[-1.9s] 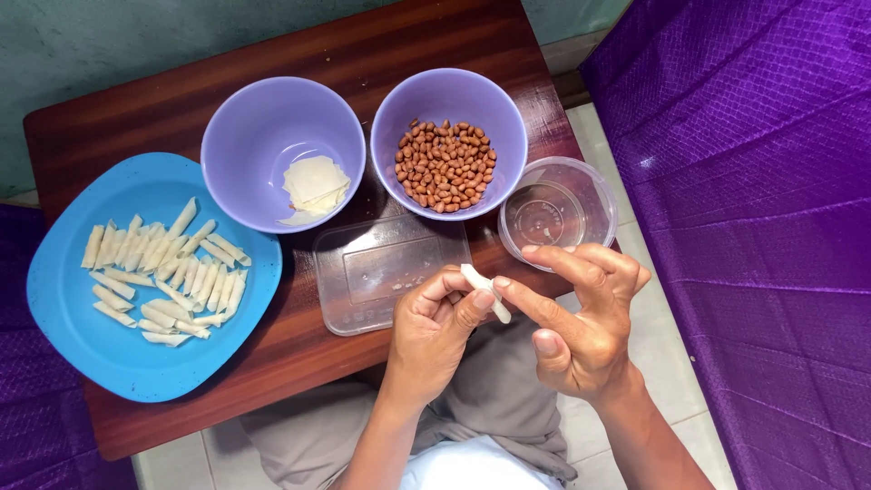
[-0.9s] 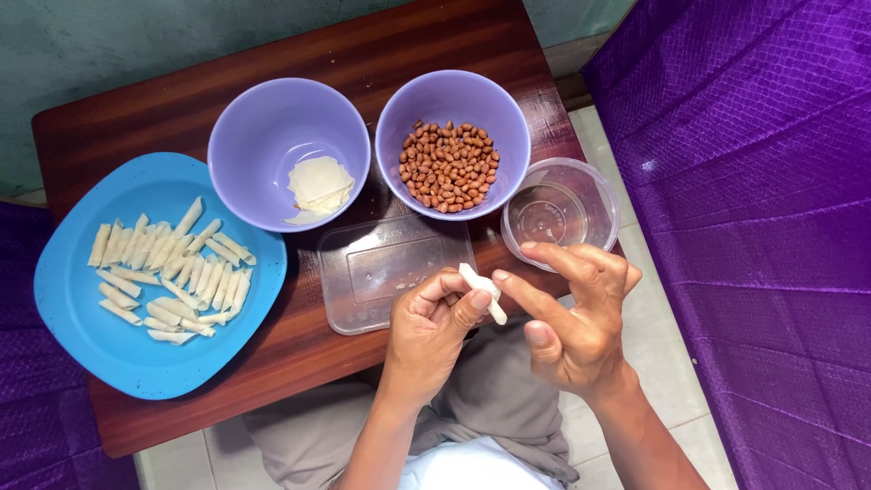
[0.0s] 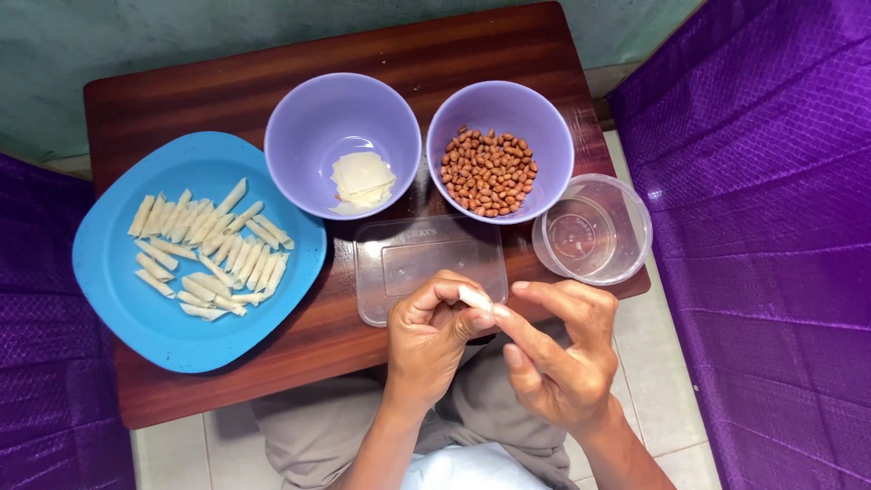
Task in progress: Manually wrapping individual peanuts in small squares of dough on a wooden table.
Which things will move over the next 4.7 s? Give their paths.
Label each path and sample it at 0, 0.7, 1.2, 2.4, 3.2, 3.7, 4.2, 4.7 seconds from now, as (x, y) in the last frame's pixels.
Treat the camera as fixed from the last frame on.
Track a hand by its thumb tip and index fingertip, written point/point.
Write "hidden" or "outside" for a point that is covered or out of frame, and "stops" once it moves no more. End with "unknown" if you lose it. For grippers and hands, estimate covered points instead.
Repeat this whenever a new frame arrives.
rolled white dough wrapper: (478, 299) (474, 310) (471, 320) hidden hidden hidden hidden hidden
left hand: (490, 315)/(481, 309) (486, 332)/(476, 316) (481, 337)/(466, 316) (85, 390)/(124, 379) (258, 398)/(312, 380) (352, 407)/(365, 351) (393, 391)/(376, 344) (393, 403)/(377, 360)
right hand: (504, 342)/(494, 313) (495, 342)/(485, 320) (494, 348)/(496, 315) (125, 353)/(144, 354) (388, 332)/(378, 327) (360, 380)/(366, 347) (384, 387)/(378, 357) (389, 398)/(384, 368)

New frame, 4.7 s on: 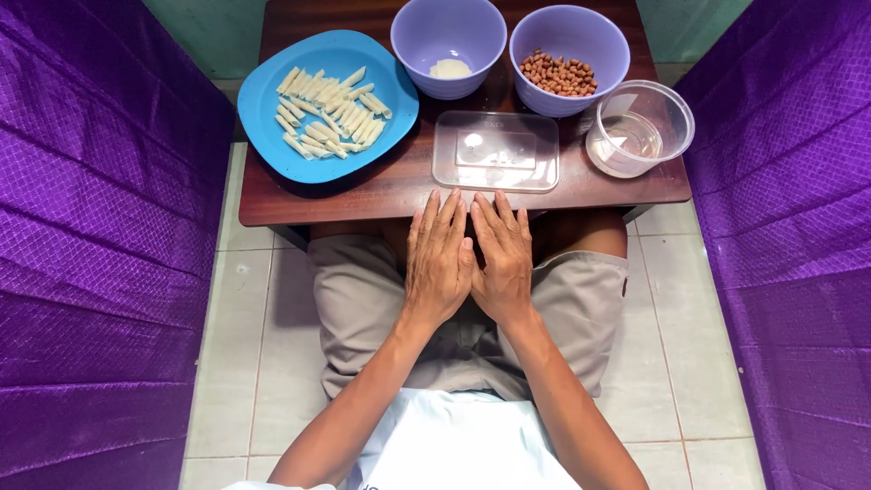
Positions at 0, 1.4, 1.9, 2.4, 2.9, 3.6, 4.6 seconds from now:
left hand: (468, 239)/(464, 200) (469, 225)/(470, 187) (459, 196)/(455, 174) (408, 137)/(407, 115) (393, 124)/(393, 120) (449, 90)/(449, 73) (471, 39)/(476, 41)
right hand: (463, 238)/(471, 202) (461, 222)/(471, 186) (453, 187)/(453, 168) (438, 152)/(436, 136) (454, 142)/(448, 130) (476, 69)/(477, 72) (493, 18)/outside

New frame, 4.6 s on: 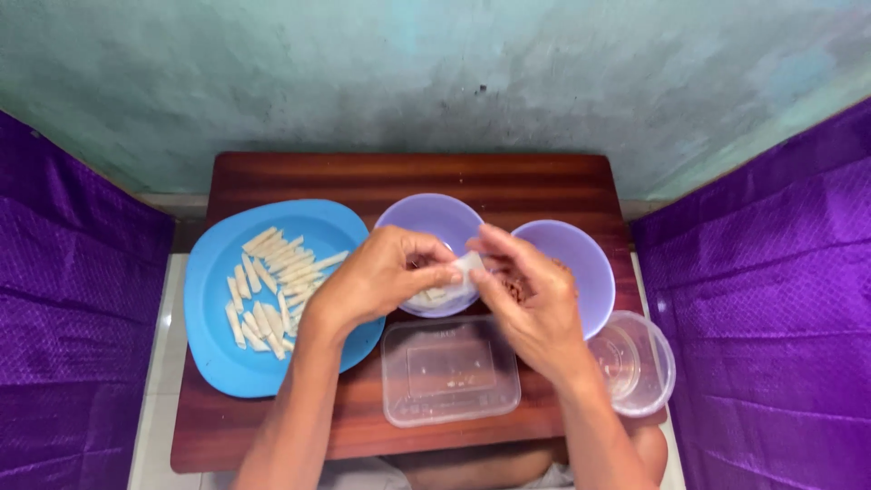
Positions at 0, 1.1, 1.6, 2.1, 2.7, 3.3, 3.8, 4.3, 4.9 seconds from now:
small white dough square: (467, 268) (462, 282) (479, 283) (479, 363) (443, 381) (448, 365) (452, 371) (469, 372) hidden
left hand: (451, 280)/(456, 275) (463, 282)/(471, 276) (449, 273)/(467, 257) (469, 384)/(483, 326) (437, 389)/(440, 349) (448, 405)/(450, 358) (452, 387)/(455, 370) (461, 385)/(469, 368) (532, 326)/(546, 308)
right hand: (476, 274)/(482, 226) (479, 277)/(503, 237) (509, 299)/(537, 264) (500, 383)/(512, 332) (459, 384)/(459, 372) (475, 383)/(472, 371) (474, 383)/(469, 371) (551, 390)/(546, 361) (554, 295)/(538, 276)

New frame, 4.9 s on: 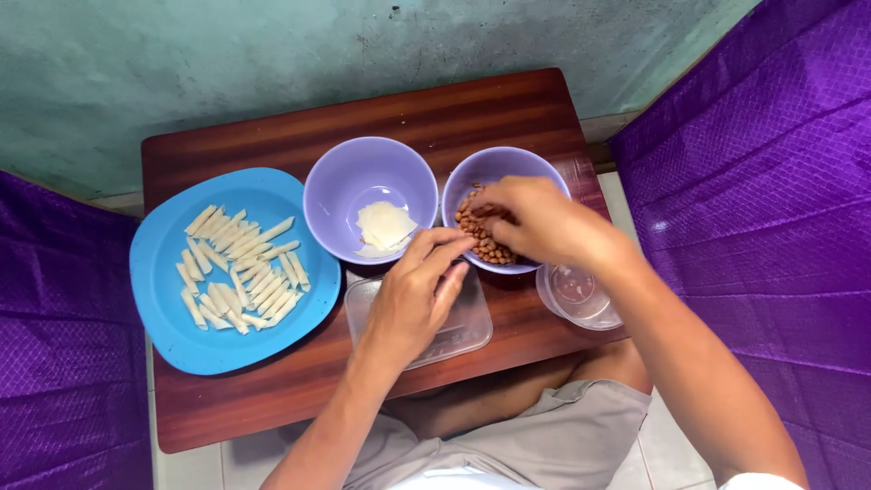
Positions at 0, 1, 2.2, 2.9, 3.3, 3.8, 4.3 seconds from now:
left hand: (464, 266)/(476, 243) (465, 250)/(479, 224) (418, 348)/(410, 331) (404, 334)/(407, 328) stops
right hand: (493, 228)/(476, 211) (500, 229)/(500, 229) (422, 333)/(417, 336) (422, 335)/(412, 331) (415, 327)/(410, 329) (415, 329)/(401, 323) (417, 335)/(407, 333)

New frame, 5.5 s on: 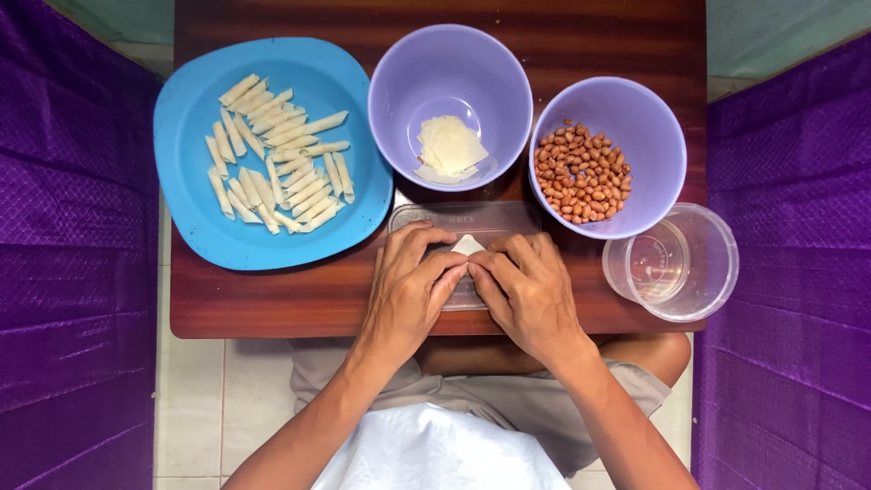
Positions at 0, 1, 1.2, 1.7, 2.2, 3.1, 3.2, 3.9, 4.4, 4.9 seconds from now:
small white dough square: (467, 249) (464, 248) (464, 250) (459, 252) (456, 259) (496, 285) (494, 286) (510, 299) (565, 316) (612, 310)
left hand: (465, 268)/(466, 262) (462, 265)/(462, 259) (461, 264)/(461, 260) (460, 263)/(459, 255) (436, 253)/(448, 241) (496, 301)/(496, 283) (500, 300)/(495, 285) (521, 315)/(518, 302) (569, 333)/(568, 327) (623, 323)/(620, 317)
right hand: (475, 263)/(470, 261) (475, 258)/(470, 255) (477, 261)/(468, 258) (479, 261)/(473, 259) (469, 256)/(468, 254) (513, 285)/(494, 288) (515, 295)/(497, 283) (515, 308)/(508, 306) (573, 330)/(588, 322) (733, 314)/(685, 303)

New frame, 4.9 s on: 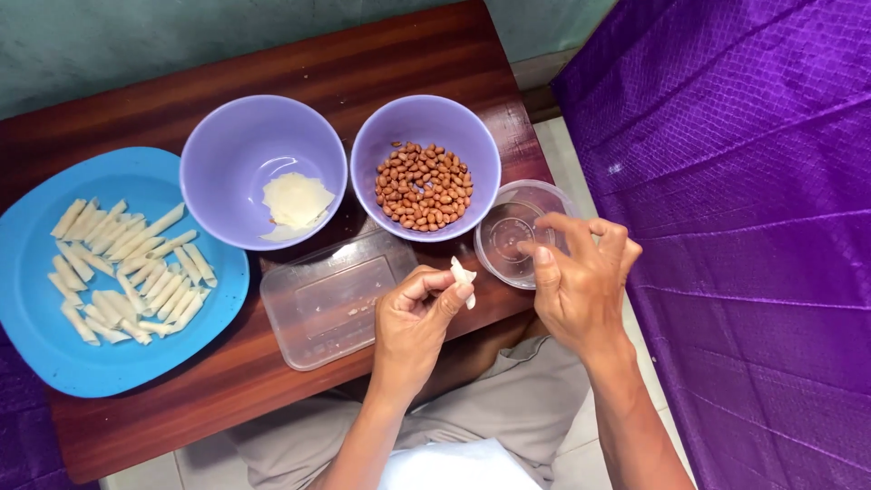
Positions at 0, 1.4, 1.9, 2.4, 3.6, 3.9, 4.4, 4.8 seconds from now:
small white dough square: (463, 280) (467, 298) (457, 310) (444, 307) (443, 320) (434, 322) (423, 323) (420, 321)
left hand: (473, 288)/(473, 283) (473, 311)/(471, 310) (458, 320)/(463, 314) (455, 324)/(449, 313) (454, 337)/(445, 327) (450, 340)/(437, 329) (435, 336)/(432, 326) (434, 335)/(431, 326)
right hand: (542, 245)/(522, 250) (510, 332)/(475, 291) (498, 316)/(478, 287) (465, 336)/(453, 312) (463, 334)/(452, 310) (451, 341)/(441, 324) (436, 336)/(437, 329) (434, 339)/(431, 325)

